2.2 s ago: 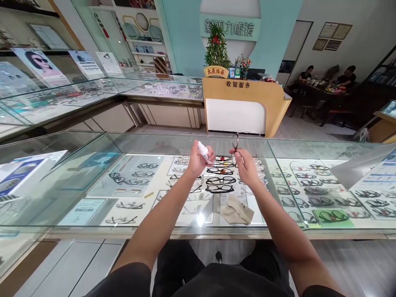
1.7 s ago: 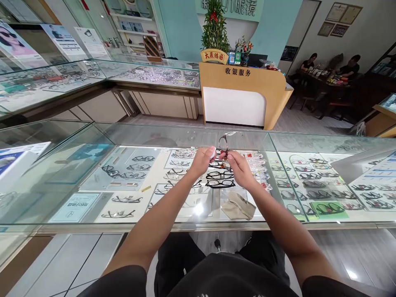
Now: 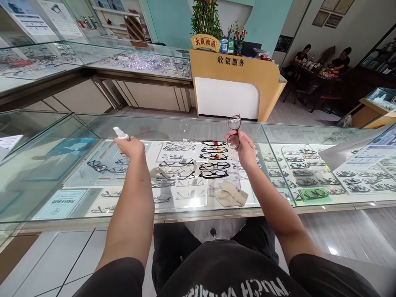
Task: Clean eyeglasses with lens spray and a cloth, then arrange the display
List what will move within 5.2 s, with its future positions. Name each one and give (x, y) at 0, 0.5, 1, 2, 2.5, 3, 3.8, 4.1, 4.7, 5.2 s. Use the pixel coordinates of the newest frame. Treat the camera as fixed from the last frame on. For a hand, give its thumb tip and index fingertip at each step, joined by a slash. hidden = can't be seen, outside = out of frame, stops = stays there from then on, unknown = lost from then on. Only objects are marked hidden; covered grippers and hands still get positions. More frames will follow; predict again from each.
small white spray bottle: (150, 141) (124, 138) (124, 139) stops
brown round-framed eyeglasses: (234, 132) (236, 131) (242, 128) (241, 128) (242, 129) (241, 130) (237, 136) (244, 131) (239, 134) (224, 144)
beige cleaning cloth: (231, 195) (231, 195) (231, 195) (241, 200) (235, 198) (226, 178) (213, 147) (215, 142) (213, 139) (202, 135)
right hand: (240, 131)/(229, 135) (242, 130)/(231, 134) (248, 127)/(235, 131) (247, 126)/(235, 131) (248, 125)/(236, 131) (247, 128)/(234, 133) (242, 136)/(230, 141) (249, 131)/(238, 134) (244, 134)/(233, 136) (228, 145)/(218, 151)

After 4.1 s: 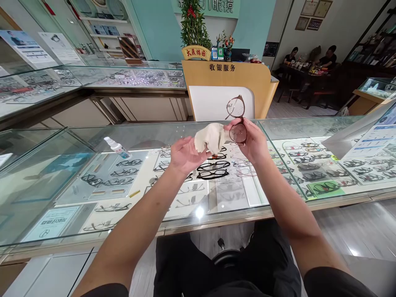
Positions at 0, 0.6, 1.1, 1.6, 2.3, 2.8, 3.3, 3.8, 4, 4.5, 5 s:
brown round-framed eyeglasses: (238, 120) (233, 122) (217, 135) (212, 139) (213, 139) (209, 144) stops
beige cleaning cloth: (210, 138) (206, 134) (195, 131) (189, 131) (196, 133) (198, 135) (204, 137) (208, 138) (205, 138) stops
left hand: (193, 136)/(206, 131) (198, 137)/(201, 133) (197, 128)/(198, 127) (192, 125)/(194, 127) (196, 133)/(195, 125) (205, 135)/(201, 129) (205, 135)/(202, 139) (209, 140)/(209, 137) (208, 137)/(206, 140) (207, 136)/(208, 136) (203, 132)/(203, 143)
right hand: (243, 118)/(232, 124) (238, 121)/(227, 127) (221, 134)/(212, 144) (213, 139)/(207, 151) (215, 139)/(208, 150) (211, 146)/(205, 158) (211, 145)/(205, 157) (211, 145)/(205, 157) (209, 147)/(203, 159) (213, 142)/(207, 154) (211, 146)/(206, 157)

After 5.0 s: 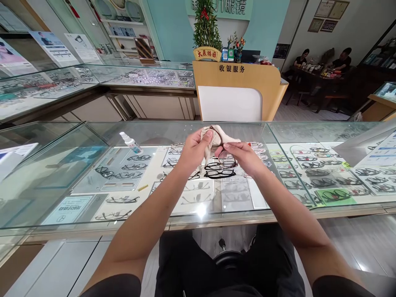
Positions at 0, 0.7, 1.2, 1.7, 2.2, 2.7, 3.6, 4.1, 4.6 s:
brown round-framed eyeglasses: (220, 144) (220, 145) (216, 146) (217, 143) (222, 142) (221, 143) (233, 133) (224, 138) (228, 135)
beige cleaning cloth: (216, 138) (217, 138) (216, 140) (216, 137) (221, 136) (219, 136) (220, 148) (222, 158) (226, 153)
left hand: (215, 131)/(214, 142) (213, 131)/(214, 142) (217, 133)/(217, 141) (221, 136)/(217, 137) (224, 138)/(221, 135) (216, 132)/(216, 136) (220, 134)/(225, 140) (225, 141)/(226, 152) (236, 154)/(230, 149)
right hand: (222, 145)/(216, 155) (223, 144)/(217, 153) (219, 148)/(213, 156) (219, 145)/(213, 154) (224, 143)/(218, 153) (222, 141)/(217, 151) (237, 130)/(227, 138) (226, 138)/(218, 145) (231, 134)/(222, 141)

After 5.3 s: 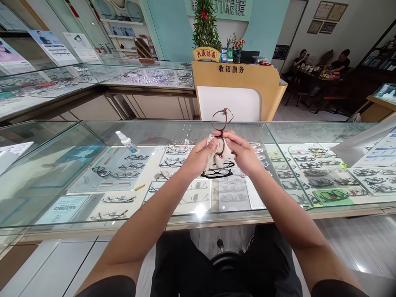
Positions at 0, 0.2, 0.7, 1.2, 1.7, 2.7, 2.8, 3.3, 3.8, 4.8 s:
brown round-framed eyeglasses: (220, 133) (223, 136) (226, 132) (224, 134) (222, 134) (221, 135) (221, 136) (249, 118) (242, 125) (216, 128)
beige cleaning cloth: (219, 152) (220, 152) (221, 147) (219, 148) (215, 150) (213, 151) (212, 150) (215, 149) (243, 200) (237, 198)
left hand: (218, 139)/(219, 146) (226, 147)/(227, 145) (226, 145)/(227, 143) (219, 137)/(219, 148) (217, 134)/(216, 148) (222, 141)/(221, 140) (218, 137)/(220, 141) (213, 135)/(213, 148) (249, 197)/(253, 193) (214, 135)/(194, 119)
right hand: (224, 138)/(216, 138) (226, 136)/(218, 140) (229, 132)/(220, 135) (226, 135)/(217, 137) (222, 136)/(215, 139) (221, 138)/(213, 146) (219, 140)/(214, 151) (252, 121)/(243, 121) (246, 125)/(239, 134) (231, 139)/(239, 119)

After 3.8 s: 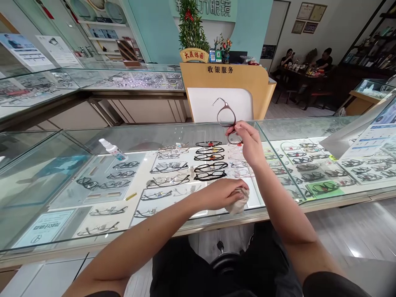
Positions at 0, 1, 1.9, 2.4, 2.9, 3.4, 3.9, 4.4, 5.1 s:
brown round-framed eyeglasses: (231, 125) (205, 130) (191, 56) (199, 66) (200, 69) (204, 66) (206, 67) (206, 69) (206, 74)
left hand: (244, 197)/(248, 193) (203, 137)/(181, 123) (189, 78)/(142, 40) (195, 84)/(153, 42) (190, 81)/(160, 52) (191, 80)/(167, 59) (193, 85)/(174, 66) (198, 87)/(170, 68) (201, 89)/(169, 67)
right hand: (235, 125)/(229, 135) (221, 141)/(228, 120) (204, 77)/(235, 41) (209, 85)/(230, 63) (210, 83)/(230, 70) (215, 79)/(235, 56) (216, 79)/(238, 58) (218, 81)/(233, 59) (219, 85)/(230, 70)

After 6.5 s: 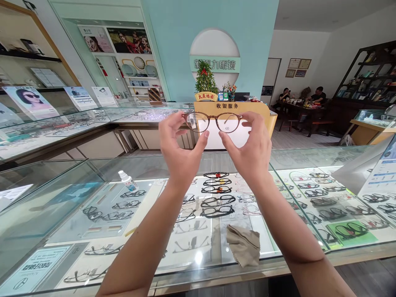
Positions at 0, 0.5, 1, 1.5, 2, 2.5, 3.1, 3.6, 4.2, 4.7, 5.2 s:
brown round-framed eyeglasses: (213, 122) (212, 124) (209, 124) (211, 126) (209, 125) (210, 127) (220, 138) (219, 142) (216, 131) (213, 140) (184, 183)
left hand: (211, 134)/(185, 114) (209, 134)/(183, 115) (211, 135)/(182, 114) (208, 135)/(178, 118) (207, 134)/(184, 117) (208, 136)/(191, 120) (217, 146)/(204, 116) (220, 146)/(211, 117) (220, 137)/(218, 140) (209, 145)/(206, 147) (177, 187)/(178, 188)
right hand: (221, 132)/(237, 112) (219, 135)/(234, 119) (218, 135)/(233, 116) (241, 119)/(235, 116) (237, 120)/(235, 127) (237, 121)/(234, 123) (225, 136)/(224, 138) (221, 140)/(222, 144) (219, 136)/(218, 138) (216, 153)/(219, 157) (225, 145)/(227, 160)

